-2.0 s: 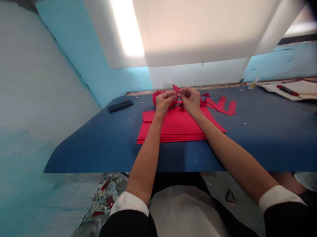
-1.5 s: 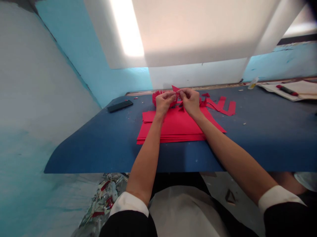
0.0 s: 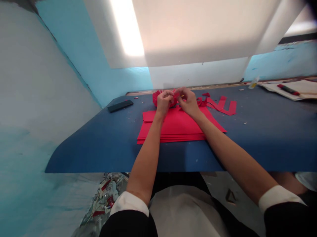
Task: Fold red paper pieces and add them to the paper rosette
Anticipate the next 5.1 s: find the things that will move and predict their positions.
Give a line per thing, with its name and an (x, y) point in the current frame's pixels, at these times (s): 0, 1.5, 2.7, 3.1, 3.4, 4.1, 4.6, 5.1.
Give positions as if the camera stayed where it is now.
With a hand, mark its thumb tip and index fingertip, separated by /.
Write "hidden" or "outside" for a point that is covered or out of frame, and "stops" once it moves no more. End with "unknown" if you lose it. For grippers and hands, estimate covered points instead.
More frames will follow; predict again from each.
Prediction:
left hand: (173, 97)/(172, 96) (179, 90)/(171, 91) (176, 98)/(175, 102) (182, 93)/(176, 100) (176, 97)/(173, 101) (180, 88)/(174, 96) (176, 87)/(171, 93) (173, 88)/(171, 93)
right hand: (173, 95)/(174, 93) (175, 90)/(179, 89) (175, 91)/(180, 100) (178, 89)/(182, 98) (174, 92)/(180, 101) (179, 88)/(181, 98) (175, 94)/(174, 92) (174, 99)/(171, 94)

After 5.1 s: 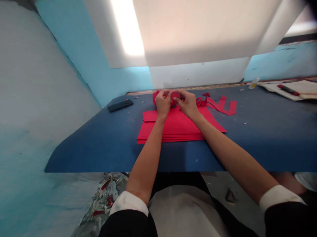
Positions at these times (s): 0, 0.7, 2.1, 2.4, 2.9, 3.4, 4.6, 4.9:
left hand: (174, 88)/(171, 92) (173, 89)/(172, 92) (180, 95)/(178, 94) (180, 93)/(177, 94) (182, 90)/(176, 92) (177, 87)/(174, 93) (179, 88)/(174, 92) (178, 89)/(173, 86)
right hand: (175, 99)/(171, 94) (173, 97)/(171, 93) (176, 87)/(181, 95) (179, 86)/(182, 93) (175, 92)/(178, 91) (174, 90)/(178, 93) (172, 91)/(179, 95) (172, 93)/(179, 94)

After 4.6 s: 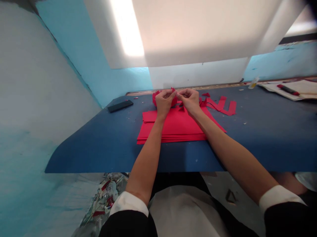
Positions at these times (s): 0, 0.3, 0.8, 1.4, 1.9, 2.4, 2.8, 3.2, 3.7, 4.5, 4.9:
folded red paper triangle: (174, 91) (174, 93) (175, 94) (176, 95) (176, 96) (177, 97) (177, 98) (179, 97) (178, 96) (180, 92) (180, 92)
left hand: (179, 88)/(174, 92) (178, 89)/(173, 87) (175, 89)/(172, 91) (181, 92)/(176, 93) (175, 95)/(173, 92) (175, 92)/(174, 96) (177, 93)/(174, 98) (181, 99)/(178, 104) (181, 93)/(177, 104) (182, 90)/(175, 101) (179, 92)/(174, 102)
right hand: (172, 92)/(179, 95) (172, 93)/(179, 94) (173, 93)/(181, 92) (177, 92)/(183, 90) (177, 92)/(184, 89) (179, 89)/(182, 89) (175, 93)/(180, 98) (177, 89)/(181, 95) (175, 91)/(180, 101) (178, 88)/(183, 99) (174, 90)/(181, 101)

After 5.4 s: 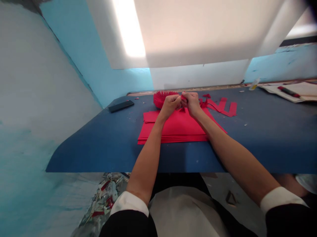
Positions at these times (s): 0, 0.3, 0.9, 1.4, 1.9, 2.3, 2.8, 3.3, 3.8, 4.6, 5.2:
folded red paper triangle: (182, 98) (181, 96) (188, 95) (192, 99) hidden hidden hidden hidden hidden hidden hidden
red paper strip: (151, 117) (151, 117) (151, 117) (151, 117) (151, 117) (157, 120) (158, 119) (165, 108) (167, 109) (171, 98) (169, 99)
left hand: (185, 93)/(177, 105) (181, 92)/(176, 104) (175, 99)/(179, 98) (163, 105)/(170, 105) (163, 121)/(167, 112) (162, 121)/(167, 111) (163, 119)/(163, 117) (163, 106)/(162, 108) (171, 105)/(162, 107) (168, 95)/(168, 93) (173, 101)/(173, 96)
right hand: (180, 86)/(187, 101) (178, 88)/(183, 101) (191, 95)/(192, 99) (191, 99)/(190, 102) (195, 94)/(192, 98) (192, 93)/(192, 98) (188, 94)/(190, 99) (177, 102)/(178, 103) (171, 104)/(172, 106) (178, 95)/(179, 93) (173, 100)/(173, 97)

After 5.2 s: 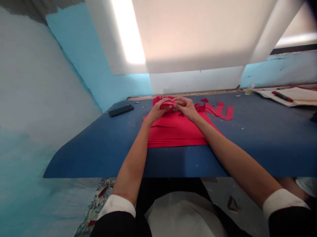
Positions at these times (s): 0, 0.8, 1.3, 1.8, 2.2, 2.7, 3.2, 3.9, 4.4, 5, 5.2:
left hand: (172, 106)/(172, 101) (174, 109)/(174, 103) (172, 109)/(172, 103) (171, 109)/(171, 105) (172, 110)/(173, 107) (171, 111)/(172, 105) (170, 107)/(170, 106) (169, 107)/(170, 105) (166, 102)/(167, 102) (169, 103)/(168, 104) (169, 104)/(168, 104)
right hand: (171, 105)/(172, 102) (169, 109)/(169, 109) (169, 108)/(170, 109) (171, 109)/(168, 108) (175, 109)/(169, 109) (172, 109)/(177, 114) (171, 106)/(176, 111) (172, 105)/(172, 103) (170, 104)/(173, 99) (167, 106)/(172, 110) (168, 106)/(172, 110)

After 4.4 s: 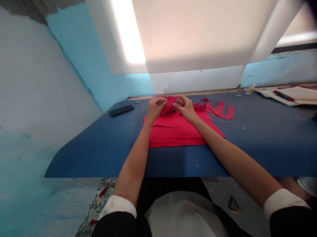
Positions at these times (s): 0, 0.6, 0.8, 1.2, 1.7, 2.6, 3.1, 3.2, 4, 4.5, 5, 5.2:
red paper strip: (169, 105) (171, 103) (171, 103) (170, 106) (170, 105) (175, 110) (174, 110) (173, 109) (172, 109) (172, 112) (168, 107) (167, 107)
left hand: (167, 101)/(167, 102) (169, 103)/(168, 104) (169, 103)/(168, 104) (169, 104)/(172, 103) (168, 104)/(172, 101) (176, 111)/(169, 111) (176, 111)/(168, 112) (175, 109)/(168, 111) (172, 111)/(167, 112) (176, 103)/(166, 113) (168, 96)/(159, 109) (160, 93)/(156, 108)
right hand: (170, 104)/(174, 99) (167, 106)/(172, 110) (168, 106)/(172, 110) (169, 103)/(173, 112) (169, 103)/(174, 110) (173, 99)/(180, 108) (171, 104)/(178, 109) stops

